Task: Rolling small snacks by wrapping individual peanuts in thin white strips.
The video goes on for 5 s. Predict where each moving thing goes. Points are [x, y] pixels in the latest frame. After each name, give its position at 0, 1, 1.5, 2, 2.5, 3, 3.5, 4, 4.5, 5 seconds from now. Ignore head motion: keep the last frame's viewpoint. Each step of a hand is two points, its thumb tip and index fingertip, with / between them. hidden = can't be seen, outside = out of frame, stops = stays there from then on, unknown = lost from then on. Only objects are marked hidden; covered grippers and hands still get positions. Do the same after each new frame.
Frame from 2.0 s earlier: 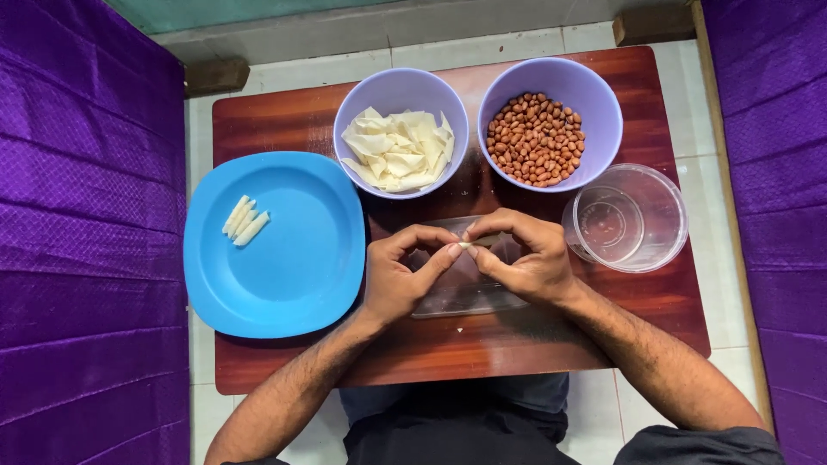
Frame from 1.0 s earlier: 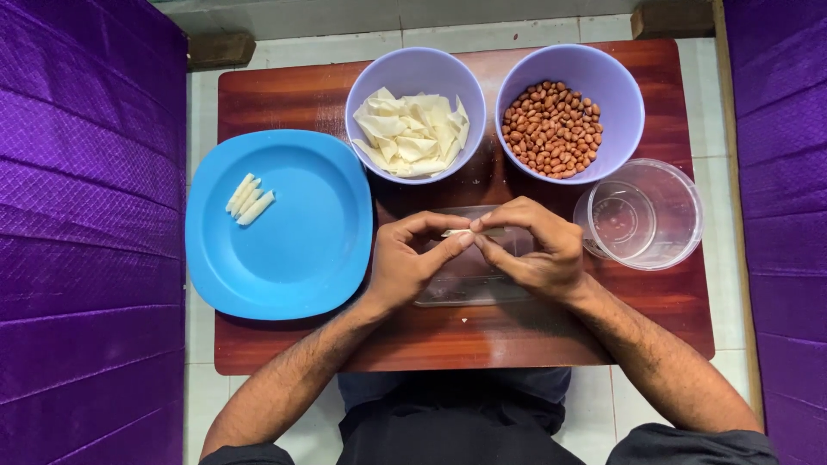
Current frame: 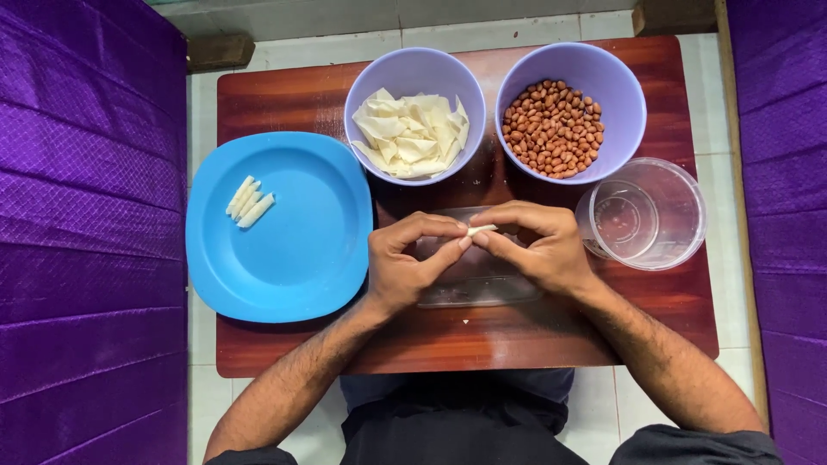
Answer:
right hand: [478, 235]/[473, 222] [479, 236]/[481, 228] [475, 235]/[470, 229] [476, 232]/[474, 211] [484, 227]/[481, 223] [474, 234]/[474, 228] [478, 233]/[478, 224] [480, 236]/[481, 224] [479, 237]/[475, 218] [487, 224]/[489, 211]

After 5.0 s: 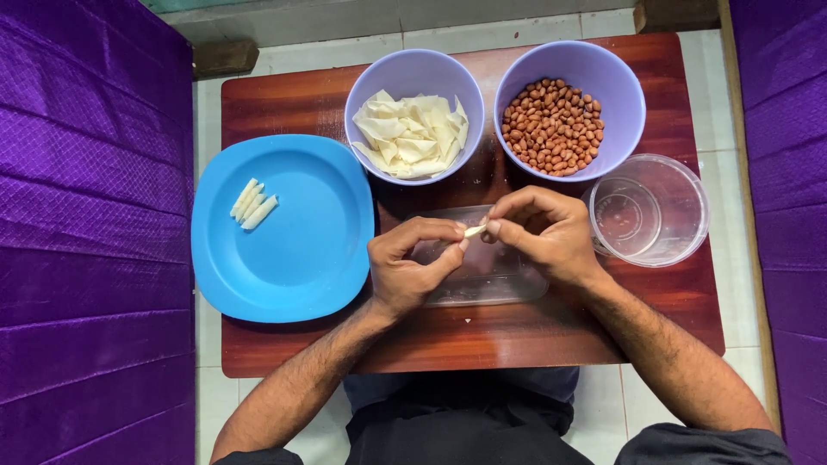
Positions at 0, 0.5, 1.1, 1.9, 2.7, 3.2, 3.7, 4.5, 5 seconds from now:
small white rolled snack: [474, 231] [455, 236] [469, 232] [467, 234] [395, 288] [288, 253] [266, 233] [270, 220] [267, 222]
left hand: [470, 242]/[464, 235] [466, 239]/[444, 209] [471, 237]/[464, 215] [466, 238]/[463, 226] [393, 298]/[389, 288] [276, 262]/[272, 261] [252, 245]/[248, 241] [258, 230]/[249, 227] [257, 234]/[248, 230]
right hand: [488, 224]/[491, 211] [473, 242]/[464, 228] [481, 235]/[475, 229] [473, 243]/[471, 236] [406, 290]/[395, 289] [296, 247]/[287, 247] [275, 226]/[267, 228] [283, 216]/[278, 216] [283, 217]/[279, 218]

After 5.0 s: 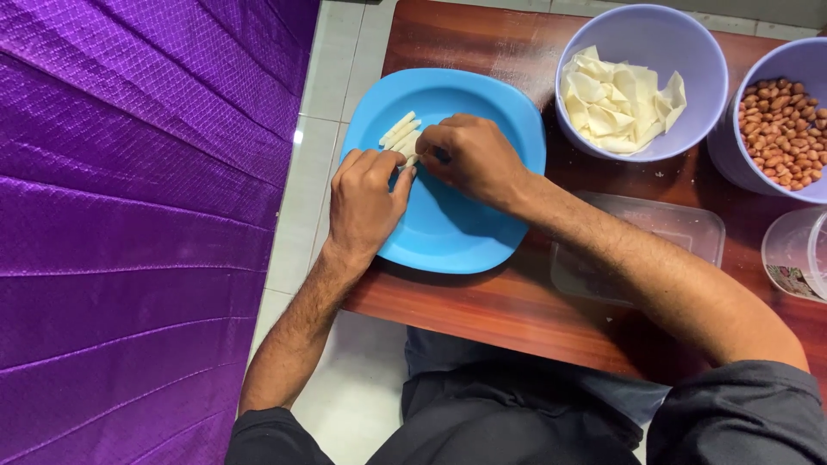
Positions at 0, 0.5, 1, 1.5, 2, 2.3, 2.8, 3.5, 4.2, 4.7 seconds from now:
small white rolled snack: [411, 160] [410, 159] [408, 160] [419, 153] [430, 146] stops
bunch of thin white wrapper strips: [619, 102] [619, 102] [619, 102] [619, 102] [619, 102] [619, 102] [644, 105] [643, 98] [635, 105] [651, 99]
left hand: [406, 169]/[401, 163] [406, 166]/[401, 164] [406, 169]/[401, 164] [527, 145]/[520, 132] [591, 126]/[609, 80] [573, 150]/[582, 99] [605, 104]/[620, 78] [579, 112]/[615, 89] [585, 126]/[608, 98] [603, 159]/[599, 129]
right hand: [431, 158]/[431, 159] [430, 157]/[428, 156] [431, 161]/[430, 158] [549, 117]/[551, 106] [638, 128]/[629, 107] [599, 155]/[596, 112] [665, 98]/[651, 86] [674, 100]/[657, 91] [654, 105]/[658, 91] [675, 67]/[678, 70]

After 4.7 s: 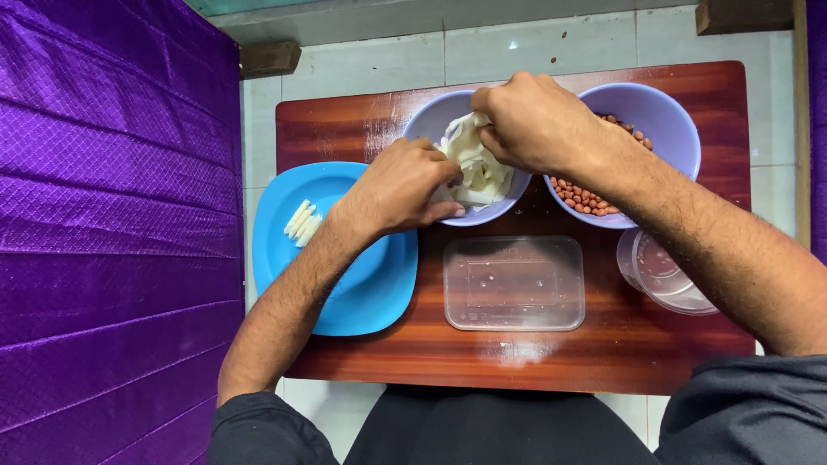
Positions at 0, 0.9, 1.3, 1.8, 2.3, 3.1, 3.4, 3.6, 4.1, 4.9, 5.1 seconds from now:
bunch of thin white wrapper strips: [474, 163] [476, 158] [475, 143] [472, 141] [471, 139] [474, 139] [471, 138] [471, 138] [474, 141] [505, 155] [500, 145]
left hand: [459, 214]/[451, 187] [452, 156]/[449, 157] [454, 155]/[452, 154] [447, 172]/[449, 168] [448, 173]/[451, 172] [452, 175]/[451, 170] [449, 175]/[449, 166] [450, 174]/[451, 165] [458, 162]/[457, 160] [513, 136]/[511, 100] [488, 181]/[501, 117]
right hand: [491, 128]/[499, 127] [498, 114]/[491, 98] [501, 156]/[505, 164] [487, 145]/[488, 149] [490, 142]/[495, 148] [492, 142]/[494, 152] [491, 142]/[495, 149] [487, 144]/[492, 152] [491, 151]/[494, 145] [641, 134]/[635, 130] [571, 137]/[564, 135]

